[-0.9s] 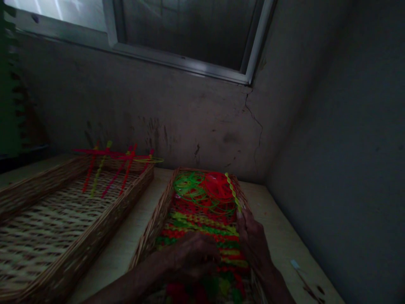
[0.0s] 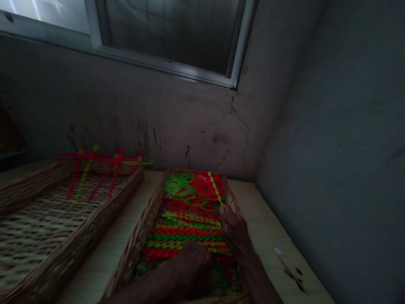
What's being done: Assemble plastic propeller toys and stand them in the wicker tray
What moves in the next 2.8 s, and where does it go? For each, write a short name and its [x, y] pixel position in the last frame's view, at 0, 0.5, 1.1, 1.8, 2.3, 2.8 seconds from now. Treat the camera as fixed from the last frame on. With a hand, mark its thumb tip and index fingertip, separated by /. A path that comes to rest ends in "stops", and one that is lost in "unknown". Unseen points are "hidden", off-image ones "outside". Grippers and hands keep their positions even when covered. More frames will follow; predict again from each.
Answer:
yellow twisted stick: [219, 198] [206, 203] [197, 212] [191, 219] stops
right hand: [223, 211]/[219, 211] [218, 217]/[211, 209] [209, 222]/[205, 227] [202, 229]/[201, 237] [202, 231]/[200, 239] [200, 227]/[198, 236]

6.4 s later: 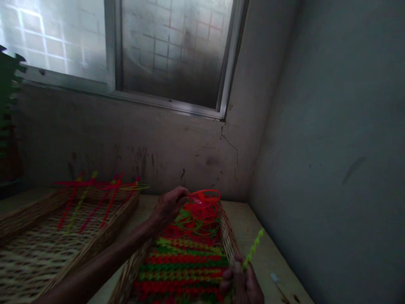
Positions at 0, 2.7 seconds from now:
yellow twisted stick: [249, 258] [201, 250]
orange ring propeller: [201, 196] [191, 225]
left hand: [187, 198]/[187, 200] [176, 238]/[185, 239]
right hand: [240, 257]/[237, 253] [203, 266]/[198, 267]

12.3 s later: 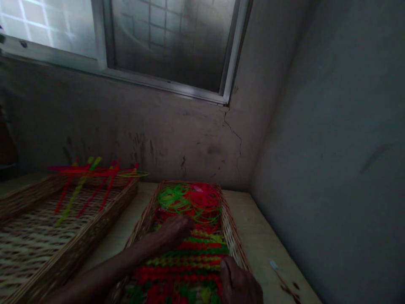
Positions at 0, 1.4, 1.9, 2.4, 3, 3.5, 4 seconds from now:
yellow twisted stick: hidden hidden [199, 245] [247, 249] [248, 253] [248, 255] [251, 257]
pink ring propeller: [198, 189] [198, 189] [198, 189] [200, 192] [197, 192] [185, 226] [171, 226]
left hand: [185, 232]/[186, 239] [177, 246]/[184, 233] [181, 242]/[172, 252] [199, 202]/[202, 205] [199, 198]/[200, 202] [166, 245]/[166, 257] unknown
right hand: [224, 263]/[223, 268] [227, 269]/[217, 254] [215, 261]/[205, 247] [244, 248]/[235, 254] [246, 249]/[237, 259] [246, 249]/[239, 260] [247, 251]/[241, 260]

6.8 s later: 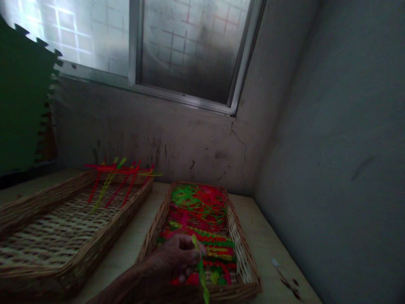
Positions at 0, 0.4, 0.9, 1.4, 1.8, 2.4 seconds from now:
yellow twisted stick: [202, 277] [197, 280] [185, 277] [239, 245] [241, 242] [244, 240]
small green slider: [201, 267] [198, 296] [220, 289] [239, 283] [234, 279] [234, 277]
left hand: [203, 257]/[203, 259] [204, 248]/[199, 259] [197, 246]/[189, 258] [184, 208]/[184, 210] [185, 207]/[185, 208] [187, 194]/[191, 192]

